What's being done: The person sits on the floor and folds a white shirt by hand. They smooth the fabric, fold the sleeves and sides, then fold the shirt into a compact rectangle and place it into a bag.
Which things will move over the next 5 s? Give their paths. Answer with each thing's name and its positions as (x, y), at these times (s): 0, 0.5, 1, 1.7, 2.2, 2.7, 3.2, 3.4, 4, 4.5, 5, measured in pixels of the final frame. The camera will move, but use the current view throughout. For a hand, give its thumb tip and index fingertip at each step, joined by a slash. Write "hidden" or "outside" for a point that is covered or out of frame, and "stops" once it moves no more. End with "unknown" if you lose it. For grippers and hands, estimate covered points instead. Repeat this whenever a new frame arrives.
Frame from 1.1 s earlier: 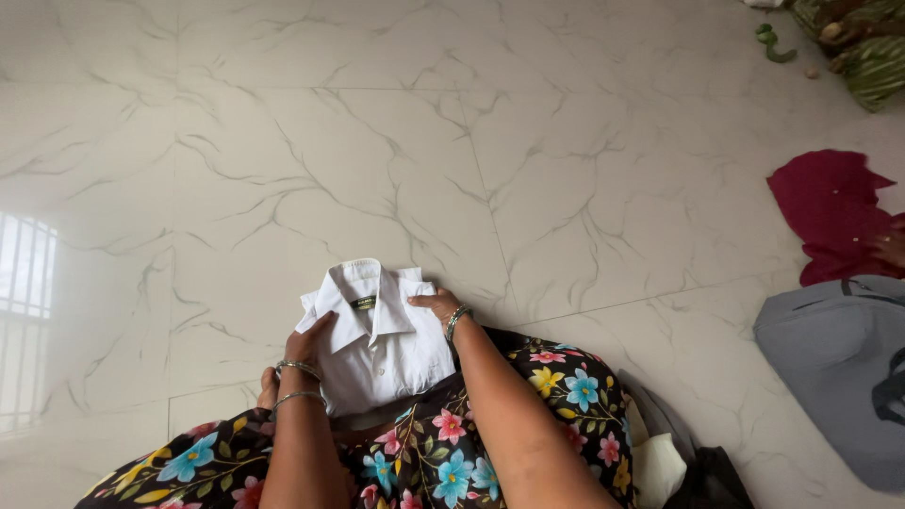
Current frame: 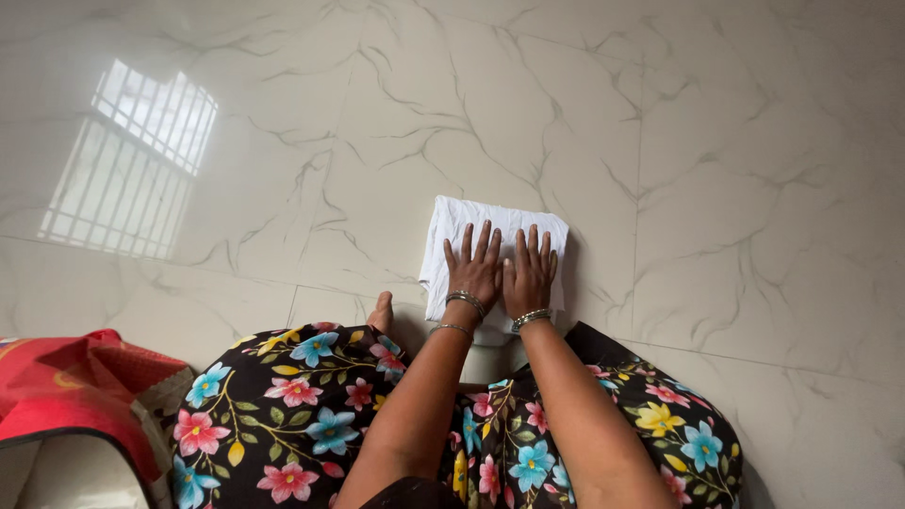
white collared shirt: (495, 266) (497, 262) (516, 264) (517, 272) (522, 281) (514, 298) (501, 307) (481, 299) (569, 266) (497, 245) (515, 240)
left hand: (499, 265)/(495, 231) (489, 261)/(479, 231) (500, 279)/(488, 244) (503, 284)/(479, 249) (482, 292)/(443, 279) (482, 303)/(448, 294) (480, 307)/(436, 291) (462, 315)/(411, 289) (521, 311)/(531, 290) (499, 284)/(461, 291) (515, 290)/(467, 287)
right hand: (509, 262)/(521, 233) (497, 257)/(508, 228) (495, 259)/(517, 225) (550, 243)/(590, 231) (547, 298)/(592, 286) (539, 304)/(545, 297) (513, 328)/(519, 323) (500, 327)/(511, 313) (564, 309)/(580, 296) (481, 333)/(483, 295) (494, 316)/(493, 292)

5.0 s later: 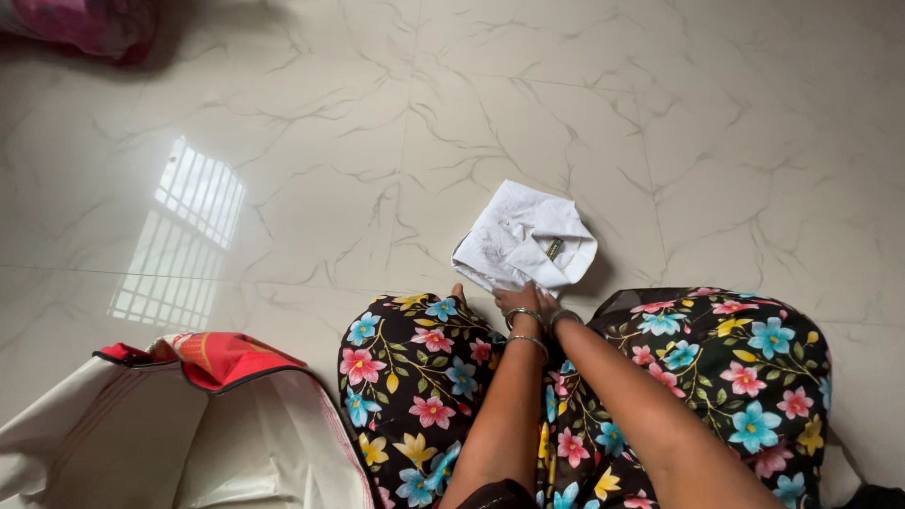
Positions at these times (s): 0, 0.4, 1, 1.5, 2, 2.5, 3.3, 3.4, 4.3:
white collared shirt: (525, 242) (508, 246) (520, 249) (510, 259) (505, 271) (523, 259) (486, 309) (429, 358) (297, 424)
left hand: (533, 280)/(493, 288) (512, 287)/(464, 294) (501, 249)/(478, 229) (491, 254)/(451, 252) (487, 270)/(471, 280) (520, 268)/(500, 259) (491, 410)/(426, 394) (427, 479)/(352, 463) (300, 466)/(288, 492)
right hand: (520, 309)/(514, 292) (535, 303)/(525, 294) (551, 253)/(551, 249) (551, 261)/(573, 247) (539, 263)/(553, 273) (542, 268)/(548, 257) (527, 337)/(516, 293) (486, 376)/(472, 331) (309, 389)/(283, 348)

